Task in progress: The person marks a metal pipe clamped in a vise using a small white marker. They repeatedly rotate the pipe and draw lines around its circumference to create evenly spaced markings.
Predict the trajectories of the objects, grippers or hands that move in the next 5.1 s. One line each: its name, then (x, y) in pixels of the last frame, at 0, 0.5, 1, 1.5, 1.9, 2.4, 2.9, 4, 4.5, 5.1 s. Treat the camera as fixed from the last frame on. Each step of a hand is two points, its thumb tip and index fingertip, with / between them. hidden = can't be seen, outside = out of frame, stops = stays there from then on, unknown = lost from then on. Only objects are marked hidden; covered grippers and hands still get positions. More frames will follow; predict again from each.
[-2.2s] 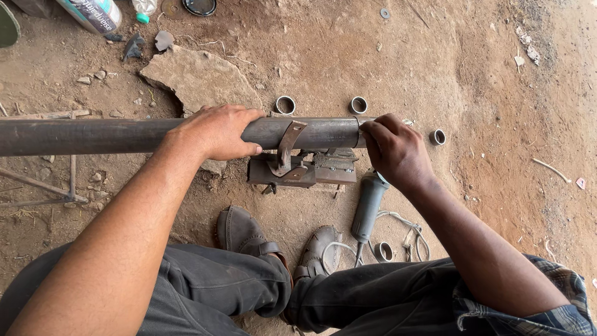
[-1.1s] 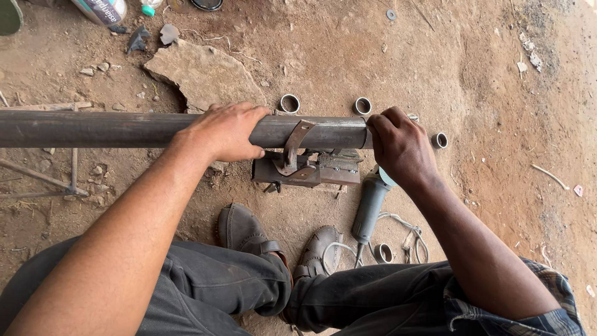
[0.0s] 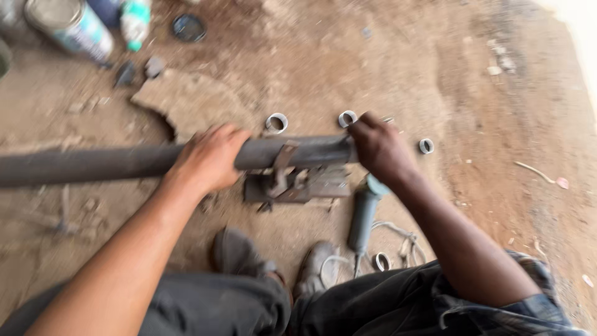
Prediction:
left hand: (228, 172)/(243, 135) (233, 181)/(233, 134) (233, 180)/(233, 136) (230, 175)/(237, 136) (238, 173)/(239, 129) (242, 175)/(245, 128) stops
right hand: (354, 136)/(344, 129) (349, 144)/(349, 144) (347, 136)/(344, 136) (347, 135)/(344, 131) (346, 140)/(344, 136) (344, 139)/(343, 136) (342, 135)/(340, 131) stops

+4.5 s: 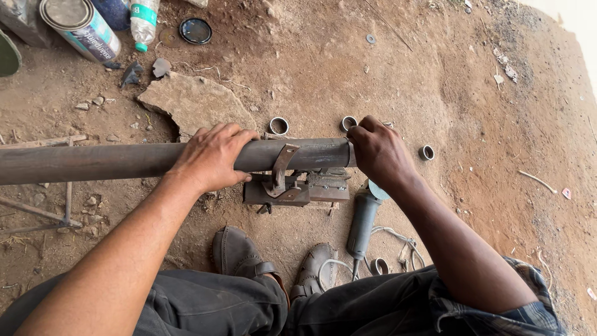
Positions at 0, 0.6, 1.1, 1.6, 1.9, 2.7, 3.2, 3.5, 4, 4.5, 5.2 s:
right hand: (351, 140)/(348, 135) (351, 137)/(347, 133) (357, 139)/(358, 138) (353, 151)/(354, 148) (353, 145)/(354, 143) (355, 155)/(356, 153) (351, 142)/(352, 141) (350, 140)/(350, 138) (351, 141)/(351, 140) (351, 147)/(351, 147) (351, 142)/(351, 140)

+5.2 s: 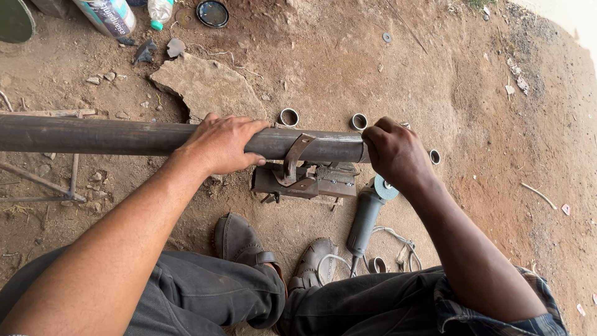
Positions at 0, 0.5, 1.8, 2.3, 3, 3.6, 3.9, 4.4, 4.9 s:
long dark metal pipe: (173, 139) (175, 143) (212, 140) (166, 140) (162, 143) (165, 145) (165, 147) (161, 142) (155, 143)
small white marker: (363, 135) (381, 121) (327, 176) (252, 112) (235, 119) (236, 123) (236, 125) (235, 120) (225, 122)
rusty metal guide ring: (366, 148) (368, 147) (368, 147) (357, 143) (354, 149) (353, 151) (353, 151) hidden hidden
left hand: (263, 168)/(266, 124) (259, 174)/(266, 123) (317, 196)/(318, 171) (252, 120)/(243, 115) (234, 118)/(228, 122) (236, 122)/(231, 122) (236, 124)/(231, 124) (234, 119)/(229, 118) (226, 121)/(220, 127)
right hand: (363, 138)/(363, 137) (385, 120)/(383, 119) (336, 187)/(337, 179) (361, 159)/(366, 121) (347, 169)/(349, 127) (351, 169)/(346, 130) (349, 172)/(342, 137) (345, 168)/(338, 145) (337, 172)/(339, 148)

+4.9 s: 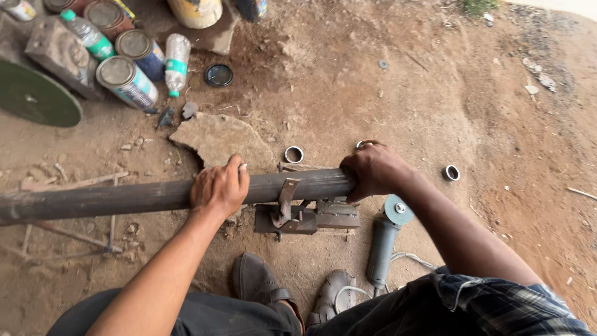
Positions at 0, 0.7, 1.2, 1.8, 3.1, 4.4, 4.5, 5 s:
left hand: (242, 166)/(239, 171) (242, 165)/(238, 166) (241, 164)/(238, 163) (245, 166)/(242, 163) (236, 160)/(233, 161) stops
right hand: (349, 203)/(349, 179) (345, 201)/(346, 175) (351, 187)/(351, 172) (350, 204)/(346, 185) (344, 194)/(337, 158) (348, 194)/(342, 160) (348, 194)/(343, 162) (358, 162)/(355, 138)

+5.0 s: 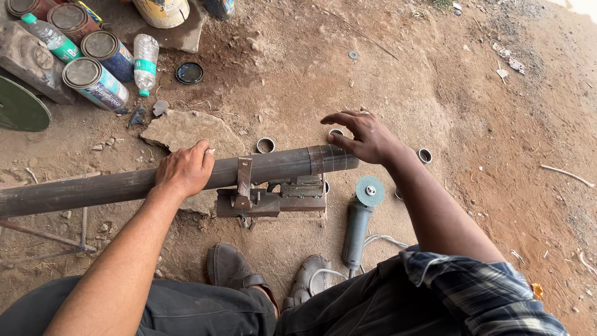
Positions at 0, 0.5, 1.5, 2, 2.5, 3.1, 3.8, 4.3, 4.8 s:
long dark metal pipe: (147, 184) (149, 184) (147, 184) (150, 184) (150, 184) (149, 184) (151, 185) (153, 185) (173, 188)
right hand: (323, 144)/(321, 122) (320, 172)/(314, 147) (315, 180)/(307, 147) (314, 179)/(310, 154) (324, 181)/(312, 129) (316, 178)/(305, 145) (317, 179)/(306, 146) (339, 120)/(343, 103) (331, 160)/(325, 128)

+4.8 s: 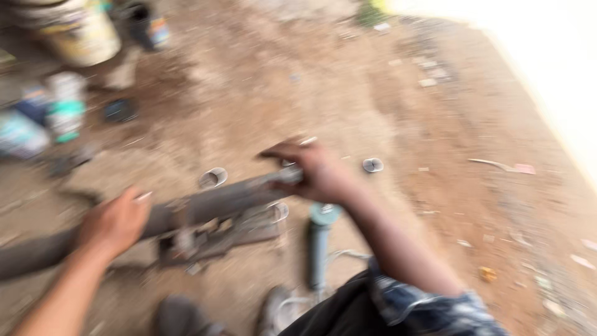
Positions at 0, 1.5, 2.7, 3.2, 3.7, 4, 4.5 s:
long dark metal pipe: (98, 233) (89, 237) (87, 230) (82, 231) (71, 232) (75, 233) (79, 229)
small white marker: (143, 196) (245, 200) (283, 150) (281, 155) (275, 171) (265, 178) (266, 175)
left hand: (138, 199)/(132, 197) (245, 214)/(238, 198) (147, 234)/(161, 194) (165, 234)/(166, 191) (168, 226)/(162, 190) (169, 229)/(161, 195) (176, 230)/(162, 196)
right hand: (268, 186)/(258, 154) (257, 204)/(258, 193) (287, 151)/(288, 148) (284, 154)/(286, 151) (281, 173)/(279, 168) (271, 175)/(268, 173) (270, 173)/(266, 170)

